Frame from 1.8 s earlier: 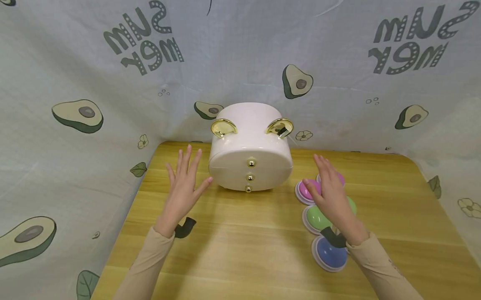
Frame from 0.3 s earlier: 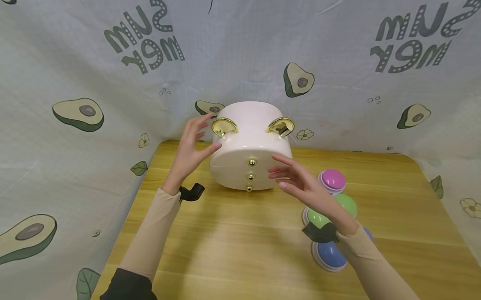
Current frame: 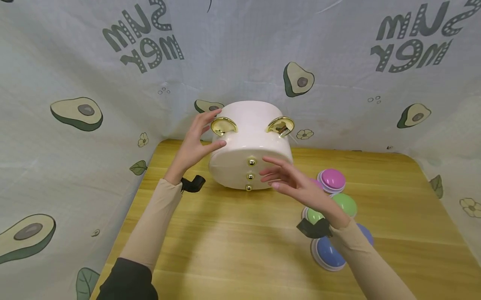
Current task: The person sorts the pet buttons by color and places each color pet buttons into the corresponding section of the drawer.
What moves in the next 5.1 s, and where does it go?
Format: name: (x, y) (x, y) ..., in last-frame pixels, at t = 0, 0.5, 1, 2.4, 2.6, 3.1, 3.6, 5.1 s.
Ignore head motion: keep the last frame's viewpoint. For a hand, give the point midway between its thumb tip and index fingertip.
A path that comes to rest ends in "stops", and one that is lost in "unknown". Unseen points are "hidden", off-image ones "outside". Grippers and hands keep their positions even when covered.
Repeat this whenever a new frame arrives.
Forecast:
white drawer with gold knob: (251, 158) (251, 158) (251, 158) (250, 156) (251, 157) (251, 165) (251, 173) (252, 183)
left hand: (231, 126) (239, 127) (240, 132) stops
right hand: (277, 172) (265, 173) (260, 172) (258, 169) (258, 171) (259, 182) (260, 197) (261, 225)

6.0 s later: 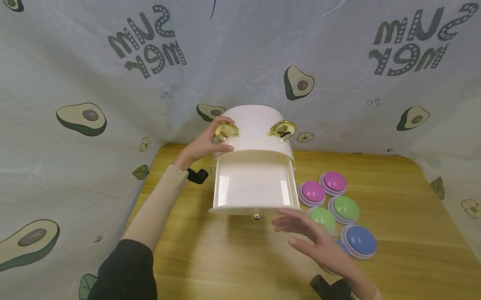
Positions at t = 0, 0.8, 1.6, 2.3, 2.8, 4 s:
right hand: (293, 226) (347, 229) (355, 246) (349, 254) (346, 255) (353, 245)

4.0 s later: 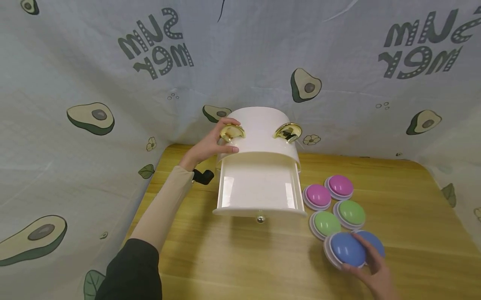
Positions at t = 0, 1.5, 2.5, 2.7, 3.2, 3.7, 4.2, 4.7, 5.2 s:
blue pet button: (346, 251) (328, 199) (275, 183) (266, 182) (249, 182) (241, 183) (240, 181) (238, 191) (243, 197)
right hand: (359, 251) (343, 200) (288, 181) (278, 181) (258, 180) (249, 179) (246, 178) (245, 180) (243, 183)

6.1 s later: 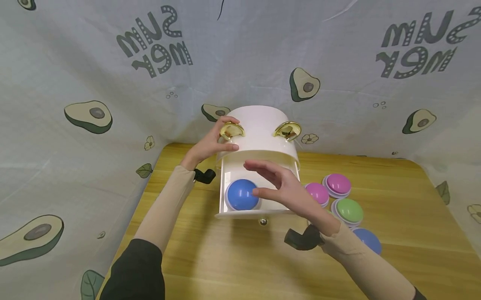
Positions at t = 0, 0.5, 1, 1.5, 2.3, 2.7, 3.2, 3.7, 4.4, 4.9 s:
right hand: (258, 179) (289, 174) (323, 180) (358, 188) (388, 205) (397, 215) (400, 229) (393, 238) (382, 243) (382, 242)

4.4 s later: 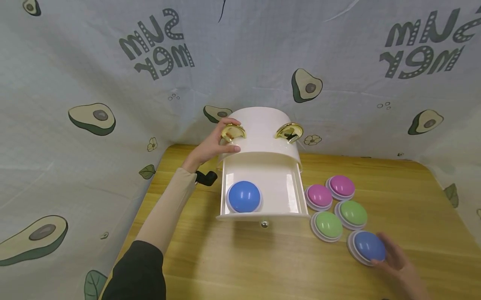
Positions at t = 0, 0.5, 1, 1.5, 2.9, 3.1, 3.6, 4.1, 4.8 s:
blue pet button: (368, 247) (370, 247) (370, 247) (371, 241) (354, 198) (340, 192) (310, 188) (294, 186) (285, 187)
right hand: (387, 246) (386, 245) (386, 245) (387, 241) (369, 197) (355, 192) (325, 187) (306, 185) (298, 185)

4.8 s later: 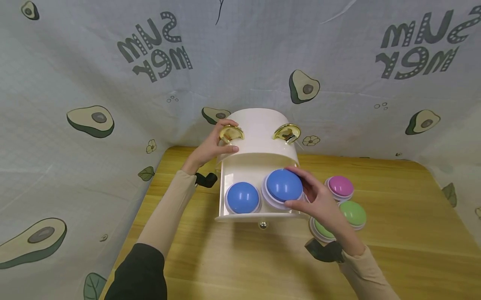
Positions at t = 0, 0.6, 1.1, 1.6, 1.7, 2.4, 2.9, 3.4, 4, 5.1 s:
white drawer with gold knob: (259, 185) (259, 185) (259, 185) (259, 185) (259, 185) (259, 185) (259, 185) (259, 185) (259, 185) (262, 241)
blue pet button: (283, 187) (279, 191) (280, 192) (279, 248) stops
right hand: (295, 186) (290, 189) (290, 191) (291, 190) (290, 191) (294, 213) (303, 214) (305, 245) (299, 285) (280, 287)

